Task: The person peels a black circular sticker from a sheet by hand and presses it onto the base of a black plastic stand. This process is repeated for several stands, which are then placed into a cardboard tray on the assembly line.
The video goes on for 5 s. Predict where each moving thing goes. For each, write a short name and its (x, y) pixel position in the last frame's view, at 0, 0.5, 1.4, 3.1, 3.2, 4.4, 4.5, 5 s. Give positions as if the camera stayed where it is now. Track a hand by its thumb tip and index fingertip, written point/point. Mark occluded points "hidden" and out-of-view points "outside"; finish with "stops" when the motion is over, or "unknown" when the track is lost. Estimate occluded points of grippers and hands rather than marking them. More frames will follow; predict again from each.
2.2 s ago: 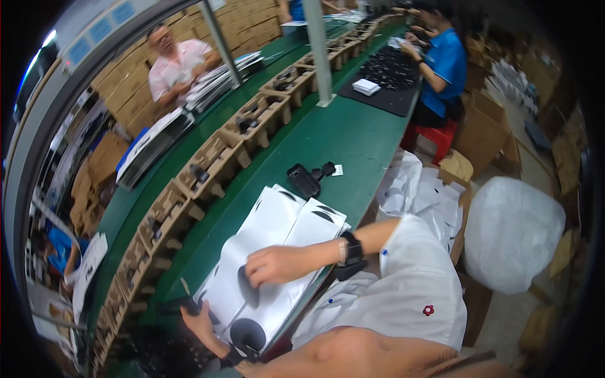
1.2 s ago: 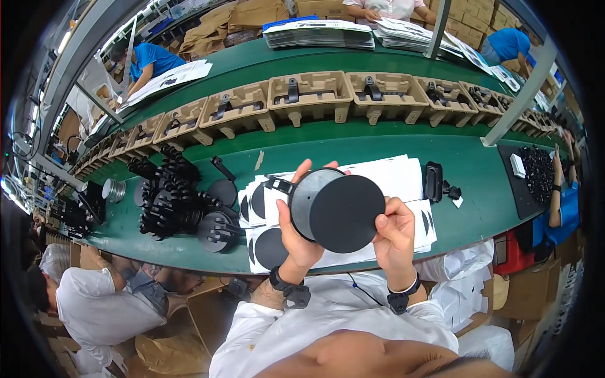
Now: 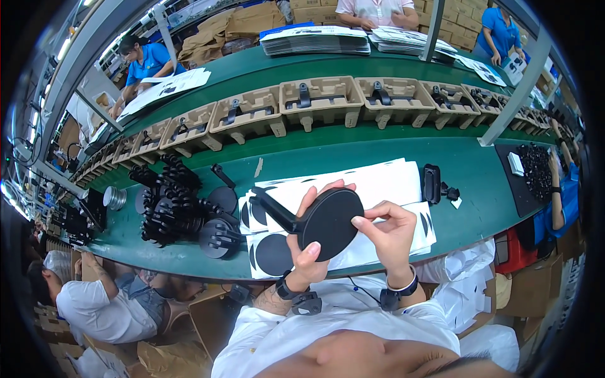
black plastic stand: (326, 224) (306, 211) (421, 75) hidden hidden hidden hidden hidden
black plastic stand: (219, 238) (219, 238) (219, 238) (169, 261) (170, 257) (192, 257) (190, 257) (217, 256)
black circular sticker: (333, 224) (309, 211) (424, 77) hidden hidden hidden hidden hidden
black circular sticker: (274, 254) (274, 254) (274, 254) (274, 254) (274, 254) (265, 267) (286, 244) (279, 243)
white sticker backing sheet: (345, 181) (345, 181) (345, 181) (451, 274) (452, 274) hidden hidden hidden
left hand: (314, 244)/(313, 178) (280, 218)/(293, 174) (175, 264)/(158, 256) (172, 286)/(170, 245) (180, 289)/(175, 250) (206, 278)/(220, 248) (205, 279)/(216, 248) (176, 263)/(228, 208)
right hand: (358, 218)/(366, 220) (336, 234)/(336, 223) (428, 74)/(427, 68) (458, 265)/(461, 259) (465, 260)/(467, 254) (259, 253)/(250, 247) (272, 234)/(274, 230) (272, 247)/(283, 243)

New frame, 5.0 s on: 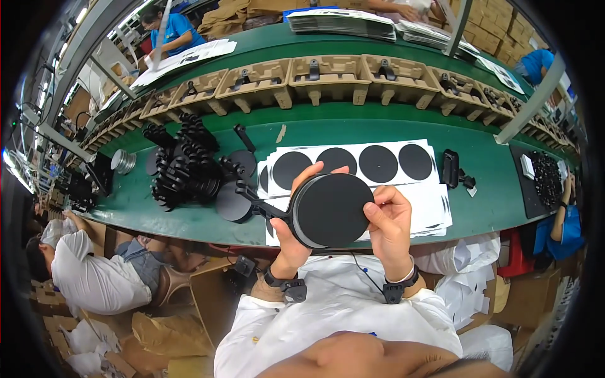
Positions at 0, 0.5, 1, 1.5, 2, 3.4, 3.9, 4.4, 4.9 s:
black plastic stand: (317, 212) (326, 200) (336, 204) (338, 207) (335, 210) (456, 75) hidden hidden hidden
black plastic stand: (234, 200) (234, 200) (234, 200) (234, 200) (234, 200) (234, 200) (233, 200) (220, 192) (190, 215)
black circular sticker: (336, 210) (349, 210) (347, 208) (345, 209) (342, 211) (459, 75) hidden hidden hidden
white sticker backing sheet: (364, 225) (364, 225) (364, 225) (364, 225) (364, 225) (364, 225) (364, 225) (341, 217) (445, 261)
left hand: (267, 221)/(319, 161) (271, 218)/(324, 153) (285, 226)/(334, 156) (287, 232)/(335, 157) (323, 226)/(335, 160) (229, 218)/(212, 206) (243, 215)/(229, 190) (233, 203)/(219, 183) (211, 210)/(205, 195)
right hand: (367, 206)/(377, 202) (381, 204)/(392, 203) (374, 202)/(386, 202) (372, 206)/(385, 206) (366, 205)/(376, 207) (467, 74)/(469, 67) (451, 92)/(456, 87) (372, 262)/(380, 227) (441, 251)/(442, 252)

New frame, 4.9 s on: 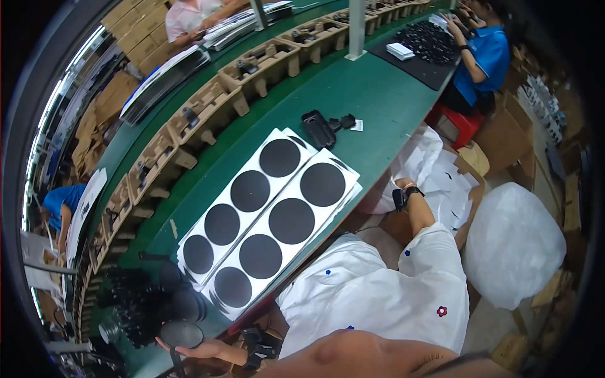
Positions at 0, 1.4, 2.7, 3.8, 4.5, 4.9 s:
black plastic stand: (181, 335) (200, 292) (187, 314) (189, 311) (169, 324) (174, 310)
black circular sticker: (322, 184) (309, 193) (242, 267) (222, 286) (200, 296) (203, 281)
left hand: (191, 319)/(178, 310) (202, 298)/(192, 275) (186, 318)/(187, 262) (196, 316)/(177, 277) (178, 318)/(169, 281) (196, 320)/(180, 278)
right hand: (395, 173)/(397, 172) (295, 204)/(283, 210) (245, 269)/(249, 265) (229, 284)/(233, 281) (220, 274)/(217, 258) (221, 295)/(205, 290)

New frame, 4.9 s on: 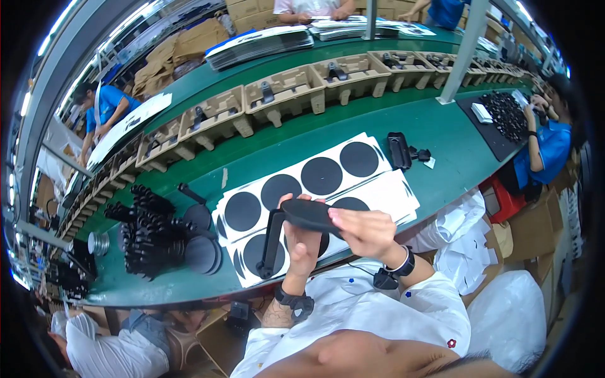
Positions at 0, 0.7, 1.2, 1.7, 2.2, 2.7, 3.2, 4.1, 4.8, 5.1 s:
black plastic stand: (307, 217) (379, 60) hidden hidden hidden hidden hidden hidden hidden hidden
black plastic stand: (201, 254) (201, 254) (195, 250) (187, 260) (222, 231) (219, 233) (245, 236) (230, 252) (221, 259) (221, 265)
black circular sticker: (311, 213) (380, 59) hidden hidden hidden hidden hidden hidden hidden hidden
black circular sticker: (359, 159) (359, 159) (359, 159) (359, 159) (336, 175) (354, 164) (312, 235) (280, 239) (266, 245) (263, 254)
left hand: (296, 248)/(291, 197) (198, 267)/(174, 262) (211, 257)/(187, 242) (190, 265)/(169, 264) (211, 228)/(211, 217) (210, 229)/(211, 218) (209, 238)/(247, 203) (208, 263)/(235, 214) (211, 280)/(217, 226) (219, 297)/(207, 243)
right hand: (336, 231)/(333, 216) (380, 49)/(380, 39) (379, 84)/(381, 68) (325, 170)/(306, 168) (312, 174)/(300, 175) (359, 171)/(357, 164) (310, 243)/(321, 236) (272, 251)/(278, 247) (251, 251)/(258, 249) (251, 241)/(257, 230)

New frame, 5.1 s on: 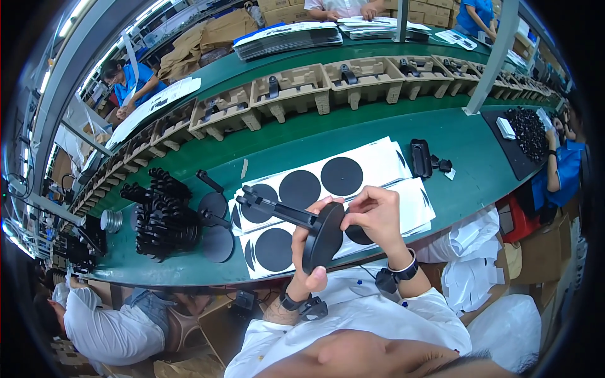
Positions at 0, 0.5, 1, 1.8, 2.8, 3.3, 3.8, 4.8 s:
black plastic stand: (320, 236) (319, 231) (290, 219) (387, 63) hidden hidden hidden hidden
black plastic stand: (217, 243) (217, 243) (217, 243) (217, 243) (203, 252) (250, 228) (247, 235) (271, 241)
black circular sticker: (327, 237) (327, 231) (292, 219) (393, 62) hidden hidden hidden hidden
black circular sticker: (341, 176) (341, 176) (341, 176) (341, 176) (341, 176) (323, 187) (366, 195) (294, 240)
left hand: (329, 271)/(316, 207) (340, 264)/(309, 207) (256, 233)/(279, 189) (208, 239)/(195, 224) (170, 250)/(172, 225) (211, 221)/(224, 207) (203, 228)/(219, 208) (197, 244)/(217, 212)
right hand: (342, 214)/(349, 203) (328, 206)/(314, 192) (327, 215)/(327, 197) (397, 64)/(396, 49) (303, 192)/(283, 185) (291, 194)/(275, 190) (355, 210)/(354, 203) (271, 254)/(271, 250)

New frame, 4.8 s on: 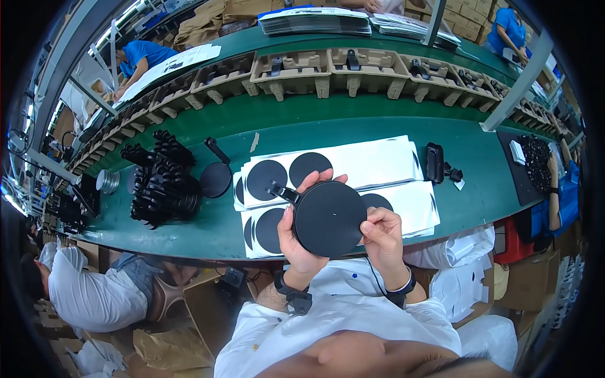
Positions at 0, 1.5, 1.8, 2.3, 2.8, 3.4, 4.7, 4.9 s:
black plastic stand: (326, 216) (331, 190) (326, 199) (316, 184) (292, 169) (340, 120) hidden hidden
black plastic stand: (216, 180) (216, 180) (216, 180) (216, 180) (216, 180) (216, 180) (208, 193) (220, 198)
black circular sticker: (331, 219) (335, 187) (331, 198) (324, 181) hidden hidden hidden hidden
left hand: (284, 208)/(317, 171) (312, 183)/(311, 166) (312, 192)/(316, 176) (298, 189)/(313, 190) (286, 181)/(298, 181) (186, 164)/(187, 168) (182, 189)/(193, 171) (195, 194)/(206, 180)
right hand: (363, 227)/(366, 222) (372, 194)/(364, 181) (365, 198)/(355, 188) (340, 190)/(340, 176) (308, 177)/(311, 157) (365, 133)/(367, 113) (255, 189)/(230, 185) (250, 186)/(225, 183)

